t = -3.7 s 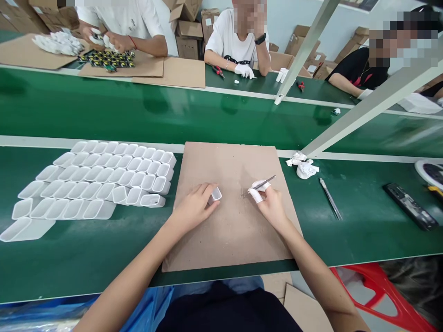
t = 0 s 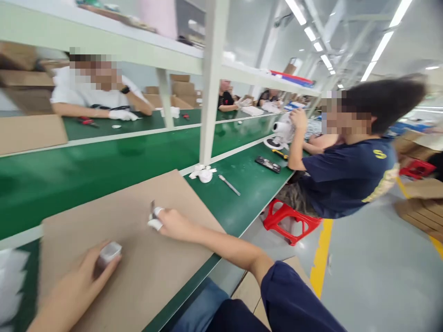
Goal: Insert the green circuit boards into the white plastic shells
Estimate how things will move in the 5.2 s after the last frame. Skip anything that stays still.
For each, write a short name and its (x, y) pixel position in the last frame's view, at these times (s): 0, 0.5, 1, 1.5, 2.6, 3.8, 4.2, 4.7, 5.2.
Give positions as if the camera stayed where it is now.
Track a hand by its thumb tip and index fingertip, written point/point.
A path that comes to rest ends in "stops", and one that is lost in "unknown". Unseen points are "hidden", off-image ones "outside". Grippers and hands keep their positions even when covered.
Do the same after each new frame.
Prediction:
metal tweezers: (153, 209) (153, 213) (160, 210) (151, 219) (149, 224) (153, 225) (156, 226) (155, 217) (159, 219)
left hand: (112, 253)/(114, 249) (116, 260)/(117, 246) stops
right hand: (151, 228)/(155, 225) (152, 227)/(153, 229) (153, 224)/(155, 224) (149, 234)/(153, 233) (150, 238)/(149, 237) (148, 237)/(148, 237) (148, 237)/(148, 237) (151, 231)/(151, 233) (152, 233)/(151, 234)

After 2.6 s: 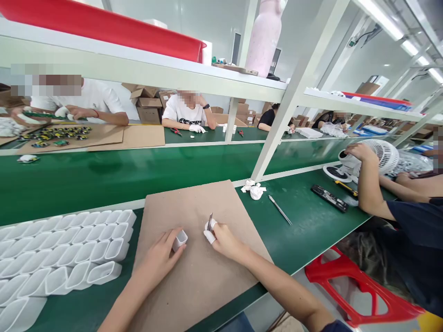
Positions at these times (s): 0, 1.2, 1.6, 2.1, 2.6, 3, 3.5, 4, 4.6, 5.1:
metal tweezers: (210, 221) (212, 223) (214, 225) (214, 216) (217, 219) (208, 227) (216, 223) (216, 221) (219, 213) (213, 232)
right hand: (206, 233)/(206, 233) (206, 232)/(206, 232) (205, 232)/(205, 232) (208, 228)/(208, 229) (208, 230)/(207, 230) (204, 237)/(204, 236) (206, 233)/(206, 233) (209, 230)/(207, 229) (217, 224)/(215, 225) (205, 210)/(204, 209)

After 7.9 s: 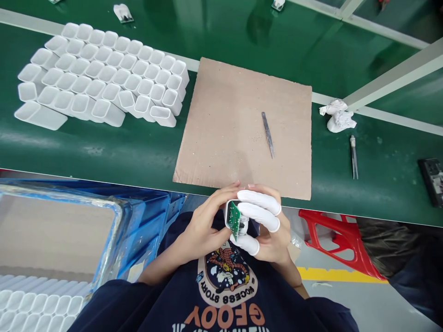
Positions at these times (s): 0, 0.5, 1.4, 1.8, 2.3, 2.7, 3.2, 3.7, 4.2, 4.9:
white plastic shell: (230, 214) (230, 210) (239, 218) (237, 219) (238, 220) (241, 222) (214, 185) (229, 89) (225, 43) hidden
green circuit board with white cap: (237, 221) (234, 211) (238, 215) (233, 215) (235, 214) (235, 217) (215, 181) (232, 57) hidden hidden
green circuit board with white cap: (123, 13) (123, 13) (123, 13) (123, 13) (123, 13) (123, 13) (123, 13) (123, 13) (253, 7) (225, 136)
green circuit board with white cap: outside outside outside outside outside outside outside outside outside (220, 54)
left hand: (234, 221)/(243, 194) (236, 217)/(240, 192) (240, 217)/(249, 197) (239, 218)/(243, 194) (234, 215)/(243, 196) (234, 217)/(244, 199) (216, 186)/(219, 167) (235, 93)/(236, 75) (238, 36)/(232, 27) (161, 130)/(148, 117)
right hand: (232, 232)/(240, 207) (228, 225)/(237, 197) (237, 222)/(236, 190) (243, 221)/(244, 194) (241, 225)/(236, 228) (251, 229)/(245, 231) (352, 119)/(348, 124) (356, 112)/(349, 120) (244, 49)/(246, 40) (217, 47)/(211, 45)

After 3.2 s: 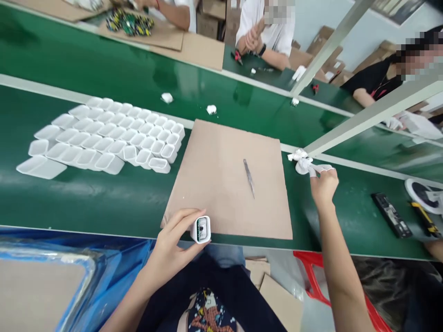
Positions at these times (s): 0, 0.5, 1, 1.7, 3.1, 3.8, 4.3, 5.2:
white plastic shell: (201, 230) (217, 143) (214, 112) hidden (257, 129) stops
white plastic shell: (159, 165) (159, 165) (159, 165) (159, 165) (188, 219) (214, 260) (212, 259) (218, 241)
green circuit board with white cap: (202, 230) (217, 141) hidden hidden hidden hidden hidden hidden
green circuit board with white cap: (211, 110) (211, 110) (231, 112) (213, 180) stops
green circuit board with white cap: (167, 98) (167, 98) (167, 98) (184, 94) (155, 193) (222, 269) (217, 263) (217, 241)
left hand: (203, 232)/(206, 213) (221, 150)/(221, 137) (223, 111)/(219, 106) (156, 179)/(147, 168) (189, 227)/(190, 202) (218, 268)/(223, 232) (217, 267)/(223, 229) (215, 250)/(222, 222)
right hand: (309, 167)/(308, 169) (312, 161)/(309, 165) (228, 116)/(229, 111) (208, 116)/(204, 114) (229, 202)/(221, 187) (224, 289)/(220, 263) (218, 284)/(216, 250) (213, 274)/(232, 211)

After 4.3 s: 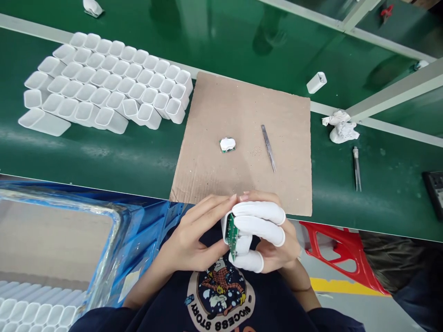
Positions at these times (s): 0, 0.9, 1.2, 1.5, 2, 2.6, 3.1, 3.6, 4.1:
white plastic shell: (228, 228) (234, 211) (235, 210) (237, 211) (235, 210) (239, 209) (238, 210) (237, 209) (243, 197)
green circuit board with white cap: (236, 237) (236, 212) (237, 209) (237, 209) (234, 203) hidden hidden hidden hidden
left hand: (232, 235)/(242, 198) (229, 217)/(239, 190) (229, 211)/(244, 191) (227, 212)/(244, 195) (227, 209)/(238, 189) (229, 209)/(242, 195) (230, 211)/(244, 195) (231, 203)/(243, 190) (235, 190)/(245, 175)
right hand: (234, 255)/(235, 222) (228, 241)/(251, 179) (228, 231)/(236, 183) (230, 223)/(233, 187) (238, 206)/(236, 194) (250, 199)/(242, 200) (249, 199)/(243, 202) (250, 198)/(243, 196) (251, 182)/(246, 179)

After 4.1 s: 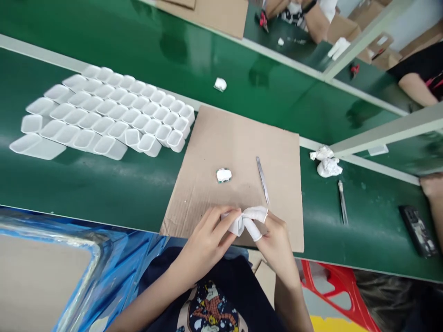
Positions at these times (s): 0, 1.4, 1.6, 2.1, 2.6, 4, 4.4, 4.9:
white plastic shell: (236, 223) (314, 124) stops
white plastic shell: (149, 145) (176, 174) (197, 200) (210, 211) (220, 247) (227, 267) (225, 262) (229, 264)
green circuit board with white cap: (220, 84) (235, 129) (219, 189) (241, 212) (241, 260) (246, 317) (241, 306) (233, 288)
left hand: (230, 226)/(241, 212) (166, 178)/(172, 179) (190, 206)/(198, 206) (207, 218)/(213, 196) (234, 257)/(224, 232) (224, 269)/(242, 248) (224, 265)/(239, 244) (226, 265)/(237, 245)
right hand: (246, 219)/(241, 215) (243, 138)/(238, 131) (248, 206)/(233, 191) (252, 218)/(245, 213) (245, 259)/(253, 237) (228, 298)/(239, 271) (224, 290)/(236, 265) (225, 319)/(262, 243)

